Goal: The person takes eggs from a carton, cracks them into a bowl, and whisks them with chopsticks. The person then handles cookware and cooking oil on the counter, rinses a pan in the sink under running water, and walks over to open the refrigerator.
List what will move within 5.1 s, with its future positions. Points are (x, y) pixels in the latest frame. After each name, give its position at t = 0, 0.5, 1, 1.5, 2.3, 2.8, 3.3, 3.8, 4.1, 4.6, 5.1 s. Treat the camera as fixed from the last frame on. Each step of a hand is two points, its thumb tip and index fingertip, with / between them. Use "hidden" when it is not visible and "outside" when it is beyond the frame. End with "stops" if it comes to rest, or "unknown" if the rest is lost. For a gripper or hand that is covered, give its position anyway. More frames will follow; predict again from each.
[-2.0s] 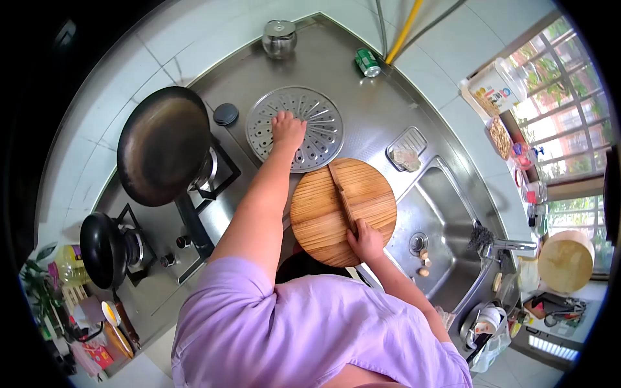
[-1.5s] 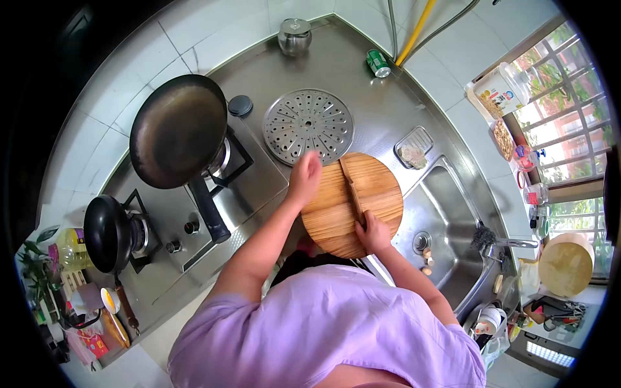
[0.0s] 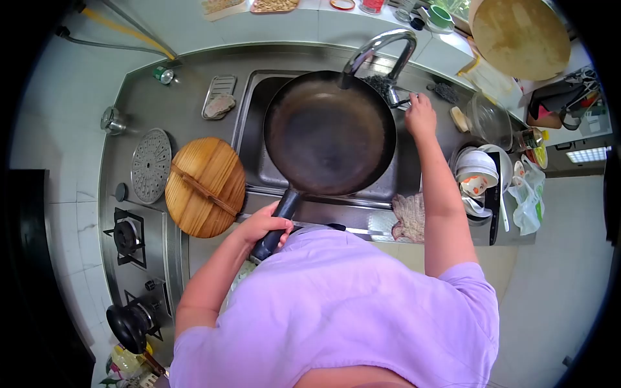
large dark wok with black handle: (330, 134) (336, 132) (325, 133) (322, 132) (288, 143) (137, 218) (100, 252) (103, 241) stops
left hand: (289, 225)/(290, 214) (305, 218)/(304, 209) (299, 222)/(297, 213) (298, 221)/(297, 211) (279, 243)/(280, 232) (171, 296)/(176, 284) (122, 284)/(127, 281) (131, 275)/(135, 274) (149, 285)/(146, 284) (154, 272)/(155, 278) (151, 279)/(149, 279)
right hand: (411, 107)/(412, 95) (410, 112)/(410, 103) (408, 111)/(411, 102) (411, 106)/(412, 103) (417, 100)/(430, 92) (318, 121)/(316, 117) (234, 155)/(231, 153) (231, 173)/(230, 169) (233, 180)/(231, 175) (249, 196)/(246, 190) (280, 208)/(277, 201)

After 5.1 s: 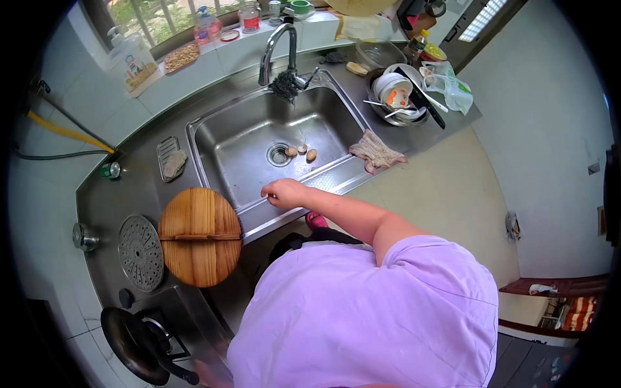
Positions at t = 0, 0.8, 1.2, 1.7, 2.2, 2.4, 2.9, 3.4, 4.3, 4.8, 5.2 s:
round wire steamer rack: hidden hidden hidden hidden hidden hidden hidden hidden (390, 83) (368, 292) outside
left hand: (201, 363)/(200, 365) (260, 225)/(253, 219) (400, 117)/(400, 109) (424, 99)/(423, 95) (407, 64)/(406, 63) (372, 54)/(363, 52) (353, 62)/(347, 61) (345, 68)/(339, 66) (387, 96)/(385, 96) (353, 321)/(352, 311) outside
right hand: (272, 198)/(265, 196) (397, 122)/(390, 117) (426, 108)/(420, 105) (461, 95)/(458, 93) (418, 66)/(411, 67) (400, 61)/(398, 66) (402, 65)/(401, 67) (401, 66)/(399, 68) (407, 68)/(404, 69) (405, 274)/(393, 288) (304, 379)/outside

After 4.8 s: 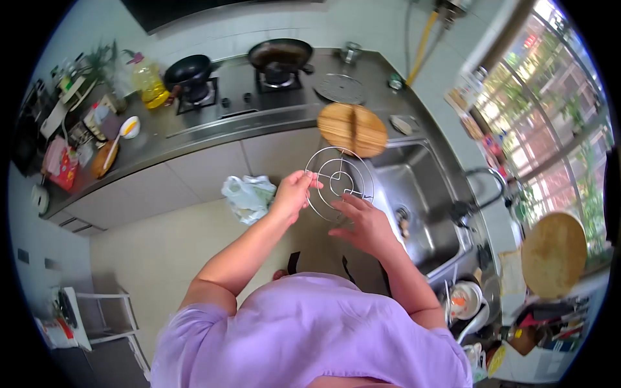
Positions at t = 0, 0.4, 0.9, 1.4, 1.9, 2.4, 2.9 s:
round wire steamer rack: (340, 183) (269, 84) (279, 54) (265, 52) hidden hidden hidden
left hand: (309, 172)/(316, 178) (221, 120)/(230, 120) (230, 201)/(229, 202) (210, 236)/(210, 238) unknown
right hand: (341, 227)/(340, 202) (274, 117)/(267, 88) (280, 66)/(276, 56) (262, 46)/(263, 40) (35, 233)/(36, 260) unknown

